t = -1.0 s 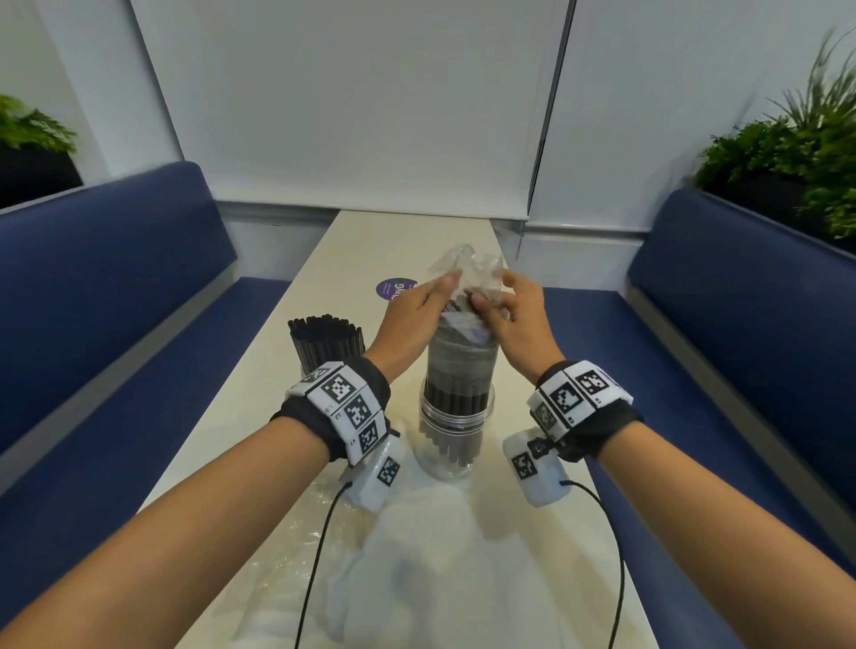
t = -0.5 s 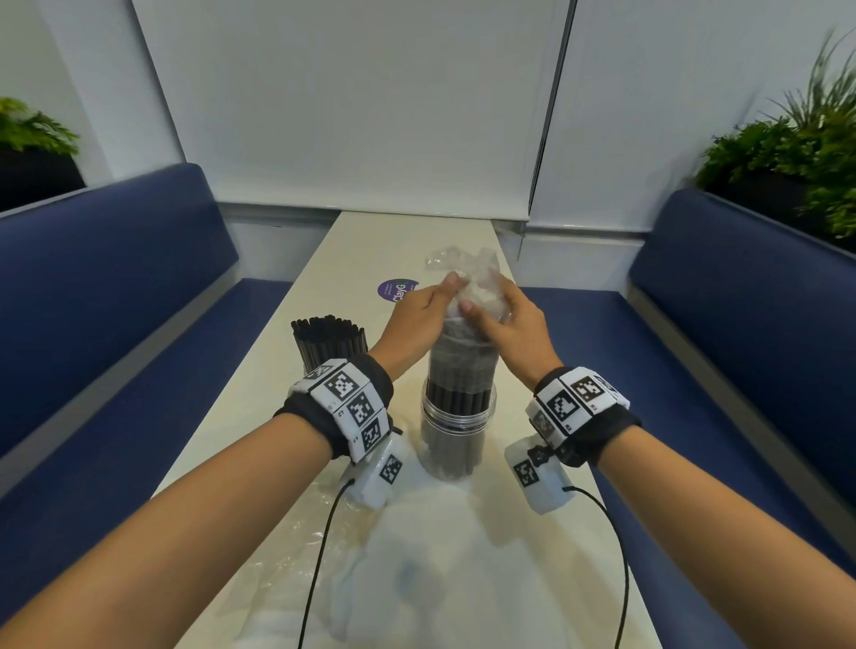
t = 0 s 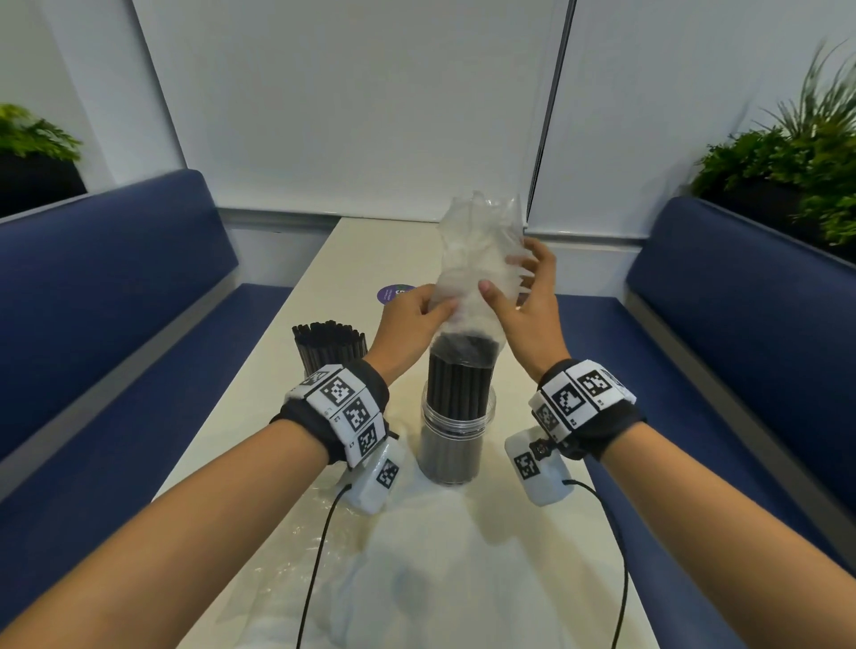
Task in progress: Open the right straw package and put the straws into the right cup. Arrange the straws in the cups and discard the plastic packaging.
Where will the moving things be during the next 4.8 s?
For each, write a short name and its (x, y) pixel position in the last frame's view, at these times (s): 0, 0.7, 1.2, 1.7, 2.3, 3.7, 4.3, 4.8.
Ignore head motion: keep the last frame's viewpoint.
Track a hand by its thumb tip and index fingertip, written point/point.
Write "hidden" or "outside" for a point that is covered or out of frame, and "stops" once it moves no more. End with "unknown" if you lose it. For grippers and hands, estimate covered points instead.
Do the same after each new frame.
frosted plastic straw bag: (476, 272) (356, 428) (370, 513) (395, 544) stops
left hand: (453, 299)/(454, 289) (332, 441)/(325, 420) (358, 542)/(353, 510) (313, 380)/(270, 302) (330, 328)/(325, 305) (314, 372)/(278, 301) (434, 425)/(409, 366) (473, 408)/(446, 340)
right hand: (482, 280)/(516, 242) (369, 437)/(366, 392) (381, 527)/(388, 496) (317, 377)/(377, 298) (330, 328)/(357, 305) (348, 326)/(396, 275) (478, 387)/(539, 306) (459, 395)/(459, 348)

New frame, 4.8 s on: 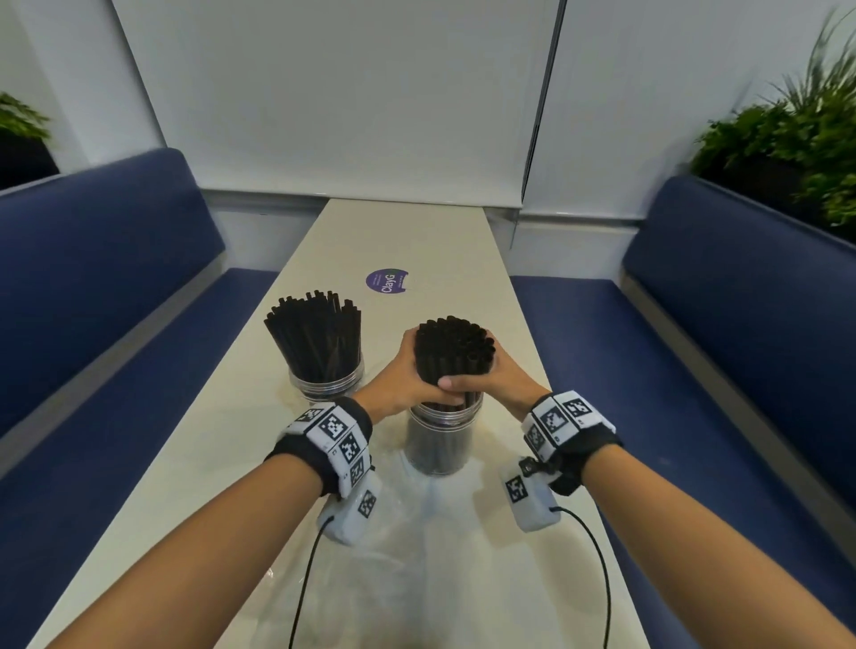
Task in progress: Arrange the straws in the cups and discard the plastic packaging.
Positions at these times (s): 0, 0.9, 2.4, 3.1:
frosted plastic straw bag: (395, 549) (395, 549) (395, 549) (340, 463)
clear crinkled plastic wrapper: (281, 515) (281, 515) (281, 515) (262, 535)
left hand: (460, 401)/(433, 329) (466, 415)/(425, 331) (296, 498)/(303, 435) (302, 465)/(283, 434)
right hand: (445, 387)/(444, 338) (439, 394)/(460, 329) (378, 557)/(364, 465) (311, 472)/(298, 401)

